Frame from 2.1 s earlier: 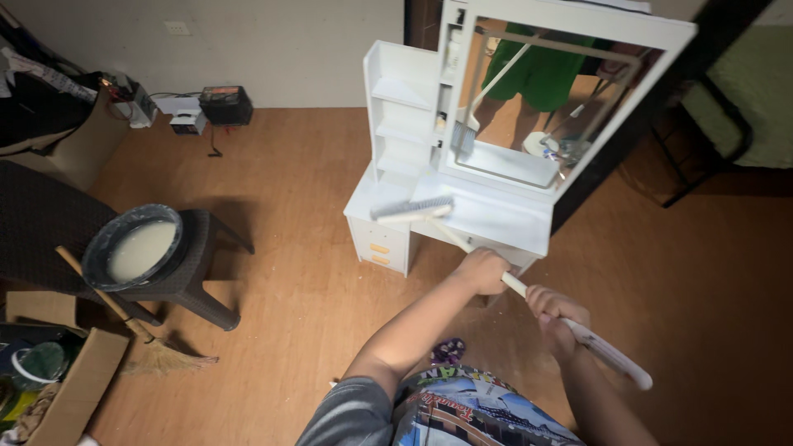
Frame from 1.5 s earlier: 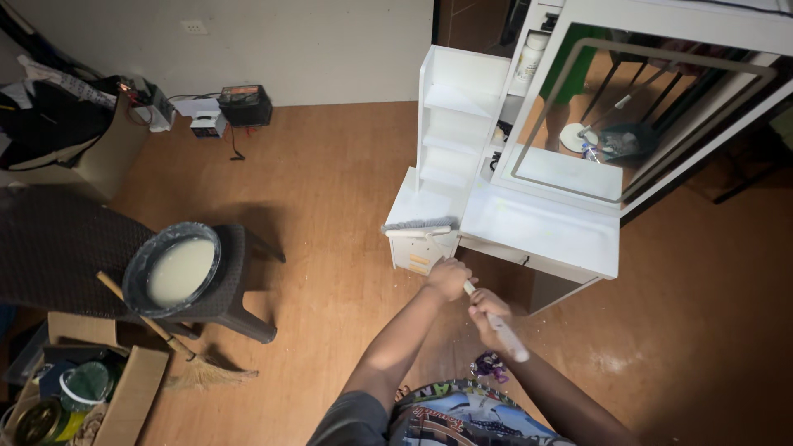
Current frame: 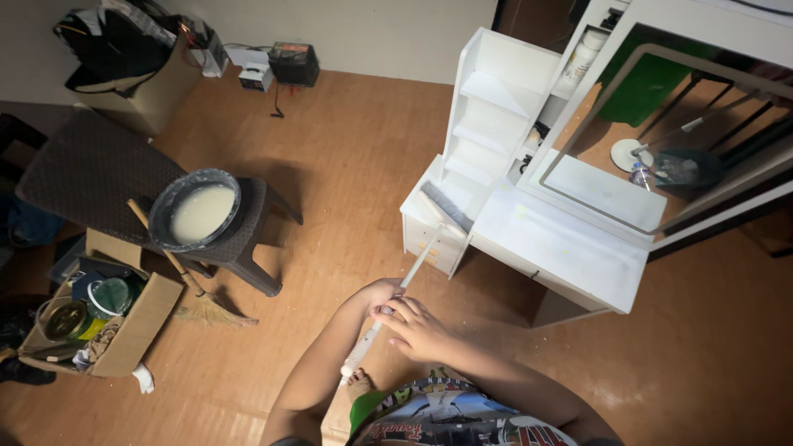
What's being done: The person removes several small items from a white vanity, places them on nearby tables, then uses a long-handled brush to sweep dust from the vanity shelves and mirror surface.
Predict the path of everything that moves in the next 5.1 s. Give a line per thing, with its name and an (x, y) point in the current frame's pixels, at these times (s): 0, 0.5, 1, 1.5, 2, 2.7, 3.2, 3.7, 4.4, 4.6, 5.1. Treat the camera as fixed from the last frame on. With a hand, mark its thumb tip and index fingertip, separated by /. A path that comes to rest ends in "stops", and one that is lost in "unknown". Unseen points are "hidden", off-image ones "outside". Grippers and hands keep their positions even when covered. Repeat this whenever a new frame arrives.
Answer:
white long-handled brush: (409, 278) (396, 246) (449, 228) (481, 225) (485, 221) (469, 211) (460, 186) (407, 164) (352, 126) (346, 129) (347, 122)
left hand: (403, 291)/(408, 294) (396, 255)/(403, 256) (411, 249)/(415, 256) (398, 245)/(400, 247) (399, 245)/(404, 249) (390, 246)/(396, 248) (384, 227)/(389, 212) (378, 171)/(378, 166) (313, 108)/(310, 114) (321, 107)/(318, 115) (304, 82)/(300, 91)
right hand: (394, 343)/(374, 315) (356, 297)/(354, 268) (439, 233)/(438, 234) (523, 216)/(525, 229) (513, 221)/(513, 235) (496, 211)/(496, 221) (481, 185)/(480, 194) (388, 180)/(392, 168) (357, 137)/(364, 133) (349, 143)/(354, 141) (365, 148)/(372, 143)

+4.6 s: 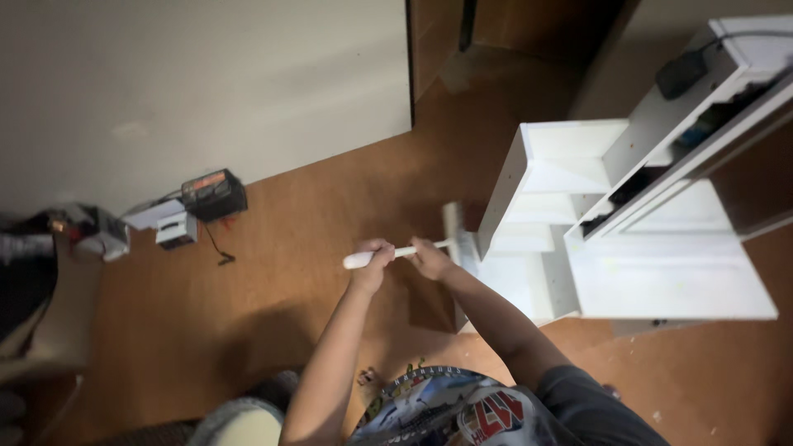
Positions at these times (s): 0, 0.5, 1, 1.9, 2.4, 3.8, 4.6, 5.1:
white long-handled brush: (411, 250) (428, 254) (451, 275) (515, 316) (529, 316) (516, 324) (527, 314) (533, 349)
left hand: (390, 248)/(390, 258) (387, 246)/(383, 256) (413, 256)/(414, 260) (481, 327)/(477, 328) (482, 319)/(483, 316) (465, 329)/(460, 329) (493, 341)/(485, 342) (469, 330)/(458, 336)
right hand: (407, 256)/(410, 251) (439, 261)/(442, 253) (456, 284)/(461, 281) (509, 317)/(512, 317) (520, 318)/(521, 319) (506, 323)/(509, 325) (514, 319)/(514, 318) (517, 349)/(519, 352)

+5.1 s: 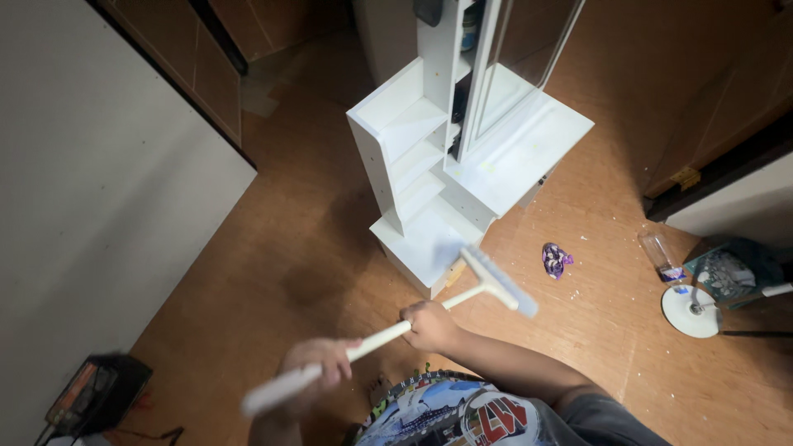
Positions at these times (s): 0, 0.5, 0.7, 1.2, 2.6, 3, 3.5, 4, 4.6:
white long-handled brush: (404, 327) (417, 267) (410, 290) (386, 232) (708, 244) (712, 236) (671, 223) (642, 226) (662, 232)
left hand: (329, 373)/(328, 381) (379, 329)/(373, 327) (366, 349)/(358, 344) (326, 328)/(308, 281) (498, 304)/(507, 287) (521, 279)/(528, 250) (551, 206)/(553, 159) (563, 203)/(561, 162) (566, 218)/(577, 180)
right hand: (402, 327)/(405, 327) (415, 262)/(422, 262) (412, 290)/(416, 288) (376, 253)/(369, 241) outside outside (681, 199)/(667, 206) (647, 214)/(636, 223) (707, 238)/(690, 252)

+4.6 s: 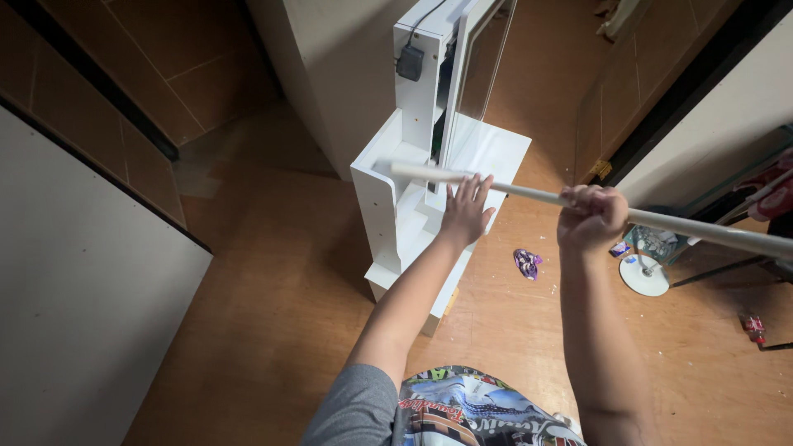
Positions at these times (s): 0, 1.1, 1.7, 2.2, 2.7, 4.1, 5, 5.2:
white long-handled brush: (567, 202) (549, 207) (538, 201) (540, 212) (575, 227) (528, 217) (485, 279) (493, 269)
left hand: (493, 211)/(489, 177) (467, 256)/(461, 208) (435, 260)/(435, 225) (473, 262)/(474, 222) (466, 291)/(467, 254) (399, 224)/(393, 193) (529, 292)/(526, 281) (522, 262)/(522, 262)
right hand: (601, 196)/(593, 211) (557, 194)/(551, 205) (533, 189)/(528, 195) (530, 201)/(524, 206) (562, 219)/(558, 228) (507, 213)/(501, 227) (469, 276)/(469, 274) (470, 267)/(470, 262)

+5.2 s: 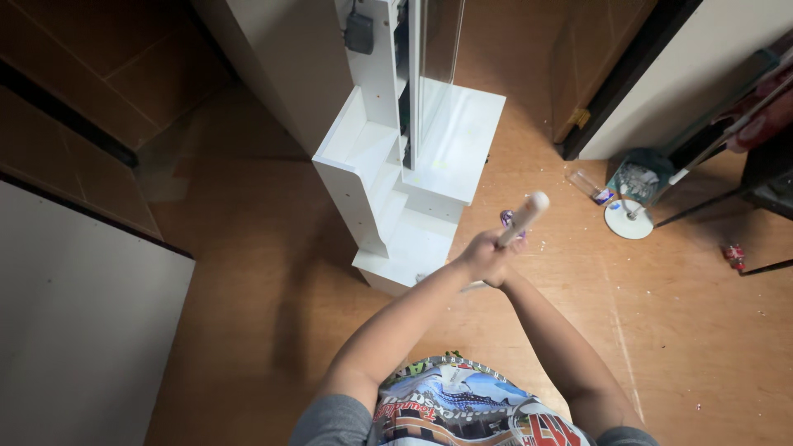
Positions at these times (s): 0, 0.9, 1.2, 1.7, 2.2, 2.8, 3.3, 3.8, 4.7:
white long-handled brush: (493, 251) (468, 250) (487, 245) (647, 216) (636, 249) (615, 200) (659, 112) outside outside
black power adapter with cord: (359, 32) (359, 32) (359, 32) (359, 32) (359, 32) (359, 32) (355, 38) outside (407, 38)
left hand: (522, 245)/(523, 244) (484, 238)/(478, 251) (495, 240)/(494, 248) (496, 292)/(505, 246) (473, 258)/(479, 229) (450, 172)/(447, 156) (375, 85)/(338, 58) outside/(327, 1) (439, 65)/(424, 56)
right hand: (470, 249)/(470, 244) (460, 259)/(453, 241) (477, 247)/(477, 243) (629, 189)/(614, 191) (634, 229)/(622, 241) (661, 166)/(640, 182) unknown

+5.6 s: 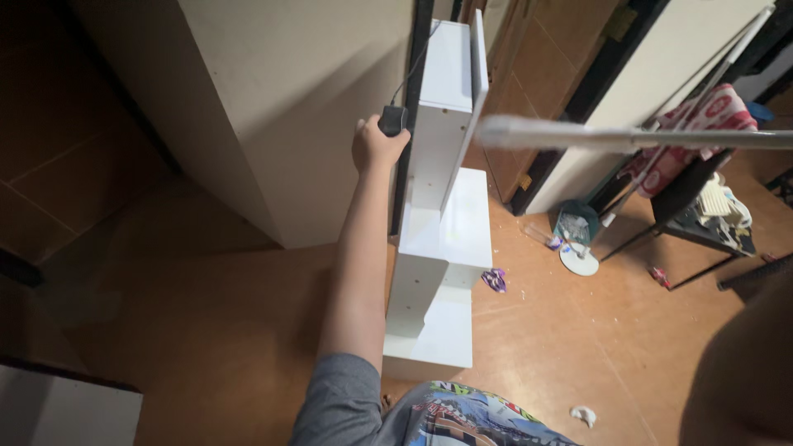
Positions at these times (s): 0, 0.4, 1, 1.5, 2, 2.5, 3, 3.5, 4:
white long-handled brush: (688, 139) (646, 277) (605, 328) (593, 301) (519, 328) (537, 325) (361, 315) (225, 304) (160, 262)
black power adapter with cord: (393, 120) (416, 101) (414, 148) (411, 101) stops
left hand: (405, 132)/(385, 124) (427, 116)/(408, 102) (429, 164)/(403, 134) (417, 218)/(403, 213) (414, 233)/(402, 222) (390, 231)/(415, 211) (359, 299)/(359, 297) (166, 284)/(176, 303) (41, 264)/(56, 288)
right hand: (690, 139)/(664, 148) (776, 313)/(737, 309) (663, 343)/(651, 359) (594, 279)/(593, 292) (502, 301)/(500, 304) (535, 314)/(528, 316) (365, 337)/(365, 341) (296, 315)/(298, 300) (282, 229)/(268, 245)

